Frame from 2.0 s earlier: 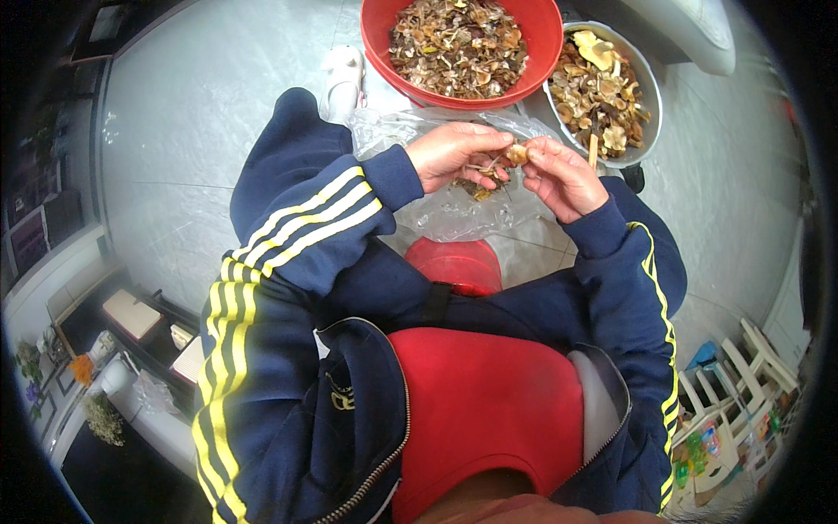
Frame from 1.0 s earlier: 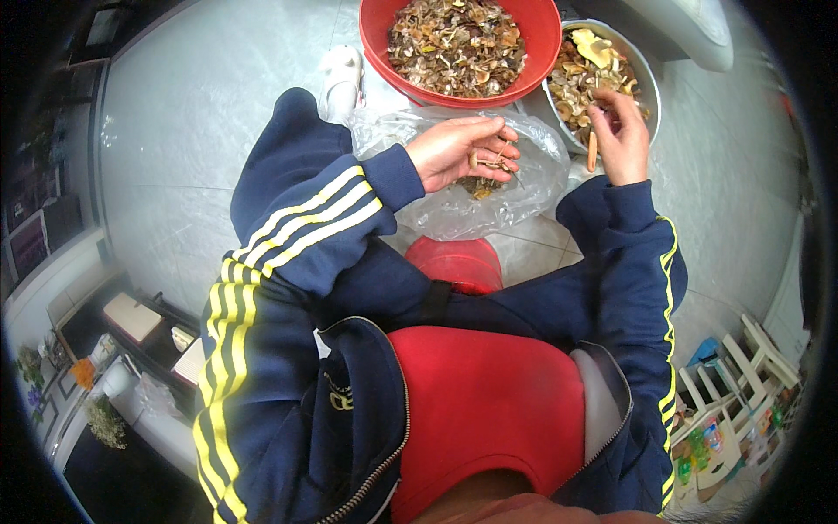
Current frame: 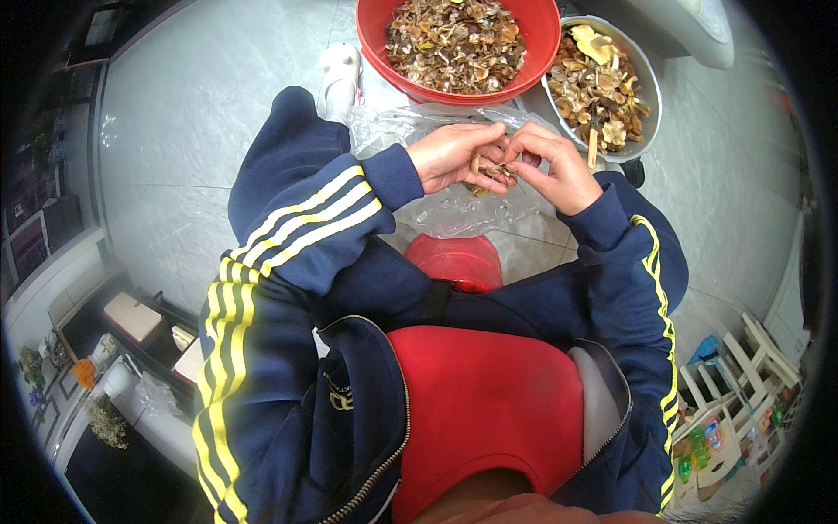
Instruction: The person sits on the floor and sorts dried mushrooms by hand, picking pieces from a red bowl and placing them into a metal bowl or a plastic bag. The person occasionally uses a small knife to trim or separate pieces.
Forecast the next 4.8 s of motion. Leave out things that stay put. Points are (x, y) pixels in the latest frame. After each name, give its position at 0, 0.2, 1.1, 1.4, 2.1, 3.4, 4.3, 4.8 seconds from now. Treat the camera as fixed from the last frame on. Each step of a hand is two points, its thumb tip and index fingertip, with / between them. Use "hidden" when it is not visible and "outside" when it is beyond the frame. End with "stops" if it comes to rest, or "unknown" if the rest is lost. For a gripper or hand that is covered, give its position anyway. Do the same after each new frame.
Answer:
small orange-capped mushroom: (501, 169) (523, 121) (521, 125) (519, 127) hidden hidden hidden hidden
pale-capped mushroom: (477, 165) hidden hidden hidden (482, 161) (519, 125) stops
left hand: (499, 124)/(517, 150) (498, 129)/(511, 145) (510, 149)/(513, 152) (506, 148)/(508, 155) (487, 111)/(507, 140) (501, 129)/(514, 130) (502, 129)/(501, 128) (515, 139)/(521, 144)
right hand: (519, 167)/(518, 158) (529, 141)/(528, 136) (518, 142)/(516, 135) (517, 141)/(518, 136) (522, 136)/(519, 127) (527, 130)/(522, 130) (524, 130)/(517, 127) (528, 128)/(515, 120)

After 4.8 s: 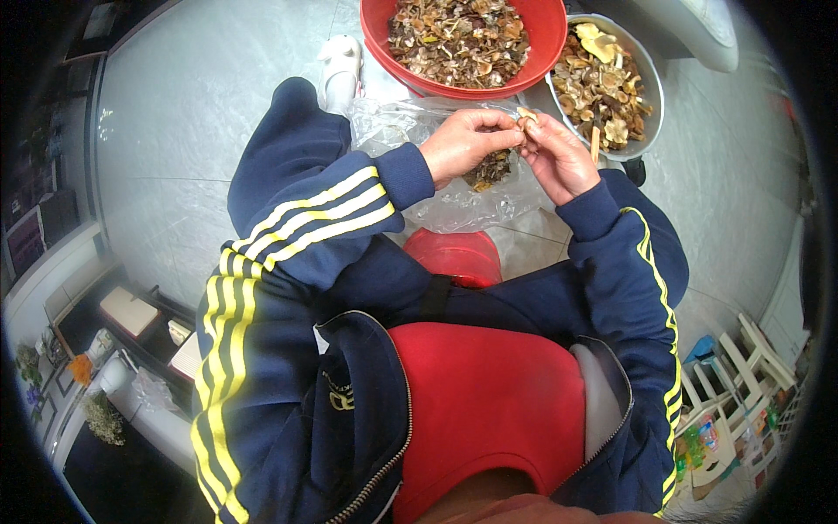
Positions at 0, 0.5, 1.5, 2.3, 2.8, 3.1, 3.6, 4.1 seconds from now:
pale-capped mushroom: (526, 118) (529, 117) (530, 119) (533, 121) (539, 115) (560, 105) hidden hidden
left hand: (522, 135)/(527, 140) (516, 136)/(524, 138) (514, 133)/(520, 142) (516, 136)/(522, 144) (500, 158)/(496, 157) (494, 160)/(496, 157) (499, 145)/(514, 135) (503, 119)/(507, 110)
right hand: (534, 125)/(520, 116) (534, 121)/(523, 117) (523, 128)/(519, 123) (531, 131)/(524, 120) (538, 118)/(531, 111) (568, 115)/(560, 109) (526, 39)/(519, 33) (498, 41)/(486, 29)

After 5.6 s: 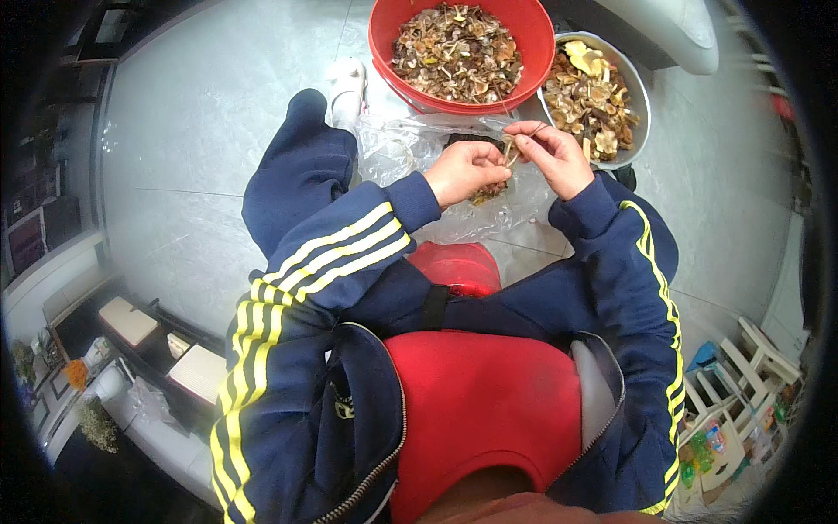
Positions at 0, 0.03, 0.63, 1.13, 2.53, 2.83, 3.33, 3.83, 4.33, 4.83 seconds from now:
thin-stemmed brown mushroom: (509, 152) (511, 155) (489, 111) (499, 117) (507, 109) (501, 112) (494, 108) (483, 105) (494, 110) (492, 111)
left hand: (511, 174)/(508, 172) (510, 175)/(506, 174) (485, 128)/(487, 134) (492, 139)/(489, 136) (507, 133)/(513, 122) (509, 134)/(513, 128) (504, 127)/(509, 123) (496, 118)/(501, 119) (507, 131)/(510, 127) (504, 131)/(510, 132)
right hand: (523, 144)/(513, 136) (524, 144)/(511, 138) (569, 119)/(553, 125) (524, 144)/(537, 135) (517, 130)/(515, 117) (525, 124)/(520, 116) (519, 125)/(515, 113) (519, 128)/(516, 116) (519, 126)/(516, 114) (518, 136)/(516, 125)

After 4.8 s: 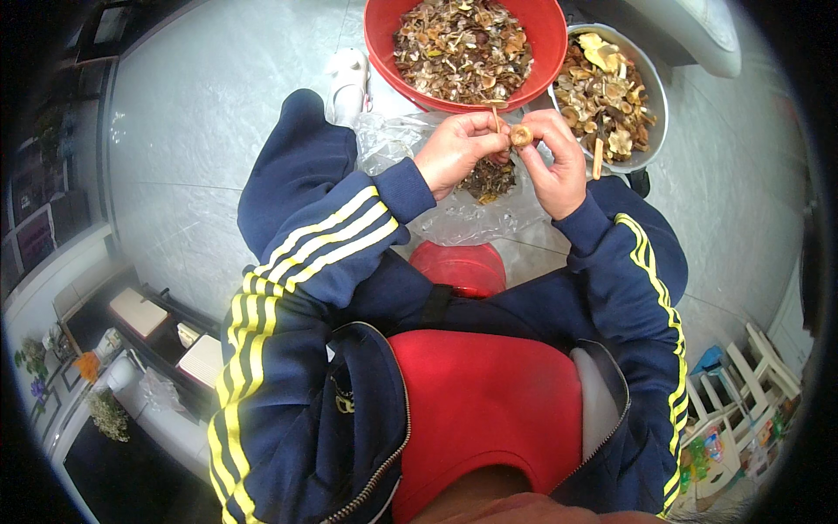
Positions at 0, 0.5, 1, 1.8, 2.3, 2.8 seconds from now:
thin-stemmed brown mushroom: (495, 115) (482, 112) (493, 115) (510, 125) (525, 113) (523, 112)
left hand: (508, 137)/(514, 138) (496, 134)/(498, 136) (503, 142)/(501, 140) (502, 146)/(494, 138) (509, 144)/(505, 139) (505, 137)/(502, 133)
right hand: (523, 143)/(521, 132) (523, 139)/(522, 125) (539, 120)/(531, 113) (503, 136)/(502, 129) (522, 126)/(517, 117) (515, 131)/(512, 124)

